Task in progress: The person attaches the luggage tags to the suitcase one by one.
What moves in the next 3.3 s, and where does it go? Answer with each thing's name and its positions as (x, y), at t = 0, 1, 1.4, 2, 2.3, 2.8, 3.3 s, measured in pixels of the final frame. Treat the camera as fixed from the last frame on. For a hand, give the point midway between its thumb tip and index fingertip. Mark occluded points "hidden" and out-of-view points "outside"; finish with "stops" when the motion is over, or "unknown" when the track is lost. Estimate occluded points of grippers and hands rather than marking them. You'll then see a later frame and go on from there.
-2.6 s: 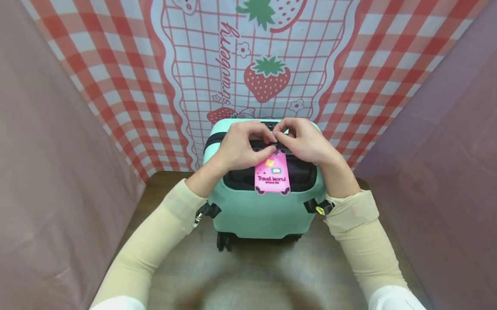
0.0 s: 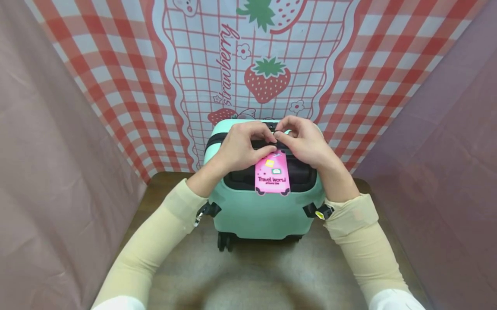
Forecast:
right hand: (280, 134) (288, 127) (284, 130) (288, 129) (284, 134) stops

